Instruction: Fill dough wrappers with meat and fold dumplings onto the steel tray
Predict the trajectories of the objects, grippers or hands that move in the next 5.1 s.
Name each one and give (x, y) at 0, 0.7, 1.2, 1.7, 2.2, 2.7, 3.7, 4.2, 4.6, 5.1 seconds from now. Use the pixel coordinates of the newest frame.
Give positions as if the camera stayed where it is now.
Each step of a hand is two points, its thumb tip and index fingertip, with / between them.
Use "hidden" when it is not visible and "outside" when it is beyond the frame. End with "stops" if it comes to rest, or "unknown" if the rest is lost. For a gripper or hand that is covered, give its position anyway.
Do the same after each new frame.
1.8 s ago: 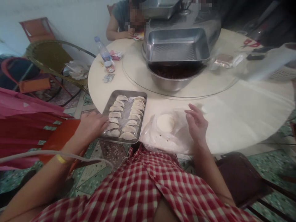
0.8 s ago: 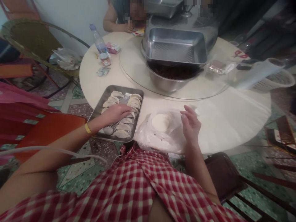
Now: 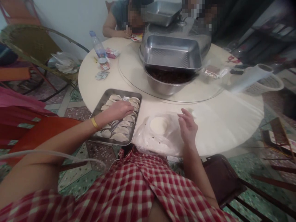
left hand: (133, 111)/(132, 113) (131, 106)/(132, 106) (133, 106)/(133, 108) (134, 101)/(134, 102) (135, 98)/(135, 99) (137, 98)/(138, 99) (126, 129)/(125, 130) (127, 124)/(126, 123) (131, 124)/(128, 126) (124, 126)/(123, 127)

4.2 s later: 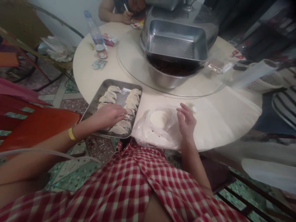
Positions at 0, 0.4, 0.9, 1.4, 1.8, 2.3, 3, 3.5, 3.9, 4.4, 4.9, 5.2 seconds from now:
left hand: (126, 116)/(125, 116) (130, 117)/(127, 119) (122, 118)/(122, 120) (121, 128)/(118, 130) (121, 129)/(121, 129) (122, 128)/(120, 131) (123, 122)/(125, 120) (150, 127)/(151, 129) (156, 124)/(153, 125) (159, 123)/(154, 126) (157, 124)/(153, 125) (158, 118)/(153, 121)
right hand: (179, 113)/(176, 110) (179, 113)/(176, 110) (179, 113)/(176, 110) (179, 113)/(177, 110) (178, 114)/(176, 110) (178, 113)/(176, 110) (171, 116)/(170, 115) (156, 128)/(157, 123) (159, 124)/(158, 122) (162, 125)/(160, 123) (161, 126)/(160, 123) (159, 123)/(158, 122)

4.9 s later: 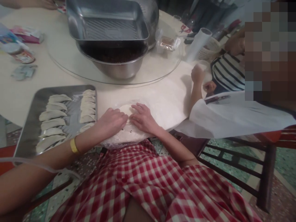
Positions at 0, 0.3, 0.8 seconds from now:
left hand: (125, 121)/(122, 124) (124, 115)/(121, 119) (123, 111)/(122, 114)
right hand: (131, 121)/(130, 119) (128, 118)/(127, 118) (125, 115)/(124, 111)

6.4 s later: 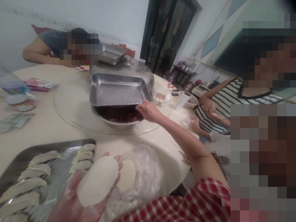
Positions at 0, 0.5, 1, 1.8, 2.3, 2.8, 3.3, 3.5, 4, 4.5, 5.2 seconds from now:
round dough wrapper: hidden hidden (99, 168) (117, 170) (105, 179) (106, 189) (111, 182) (111, 183) (107, 179) (118, 179) (128, 183)
metal spoon: hidden (132, 115) (129, 108) (127, 186) (119, 197) (126, 179) (122, 187) (120, 194) (141, 127) hidden hidden
portion of minced meat filling: hidden hidden (119, 111) (112, 193) (98, 188) (103, 186) (103, 186) (103, 188) (107, 176) (119, 176) (131, 180)
right hand: (137, 108)/(136, 113) (136, 107)/(134, 110) (144, 99)/(142, 101) (143, 199)/(136, 206) (158, 218)/outside (161, 189)/(149, 191) (158, 200)/(144, 201) (158, 211)/(144, 215) (158, 130)/(152, 127) (149, 106)/(148, 109) (178, 128)/(172, 126)

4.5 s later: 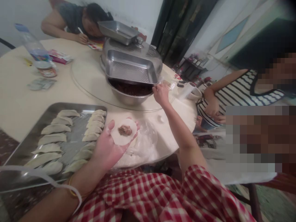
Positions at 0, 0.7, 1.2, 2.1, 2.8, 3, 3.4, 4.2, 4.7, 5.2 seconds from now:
round dough wrapper: (124, 132) (131, 137) (134, 138) (133, 134) (132, 135) (134, 137) (136, 141) (136, 141) (140, 149) (137, 148)
portion of minced meat filling: (125, 131) (133, 136) (136, 137) (134, 132) (133, 134) (136, 136) (138, 141) (139, 141) (143, 148) (139, 145)
left hand: (116, 123)/(129, 118) (125, 127)/(135, 124) (128, 127)/(137, 123) (119, 121)/(135, 118) (117, 122)/(134, 119) (119, 124)/(136, 121) (124, 127)/(139, 125) (127, 128)/(140, 125) (131, 130)/(147, 130) (126, 129)/(142, 129)
right hand: (153, 87)/(152, 90) (176, 109)/(171, 109) (182, 111)/(175, 107) (139, 175)/(132, 157) (161, 147)/(156, 131) (169, 120)/(169, 114) (167, 115)/(167, 111) (150, 149)/(141, 127) (150, 139)/(132, 131) (141, 146)/(124, 136)

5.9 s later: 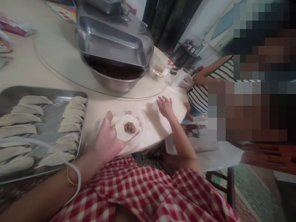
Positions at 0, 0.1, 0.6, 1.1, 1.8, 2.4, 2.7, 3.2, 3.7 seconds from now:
round dough wrapper: (127, 128) (127, 127) (116, 127) (117, 122) (115, 120) (112, 122) (115, 124) (113, 121) (112, 122)
portion of minced meat filling: (129, 128) (129, 127) (125, 124) (120, 121) (117, 119) (115, 121) (117, 122) (114, 118) (115, 121)
left hand: (112, 113)/(130, 113) (111, 112)/(130, 112) (106, 112)/(127, 109) (97, 108)/(122, 106) (91, 106)/(118, 102) (93, 108)/(115, 105) (100, 112)/(121, 111) (94, 106)/(116, 104) (92, 108)/(114, 104)
right hand: (158, 100)/(157, 98) (161, 99)/(160, 96) (110, 150)/(106, 126) (111, 161)/(107, 140) (135, 134)/(123, 131) (134, 142)/(128, 133) (138, 132)/(133, 125) (132, 130)/(129, 125) (134, 117)/(130, 114)

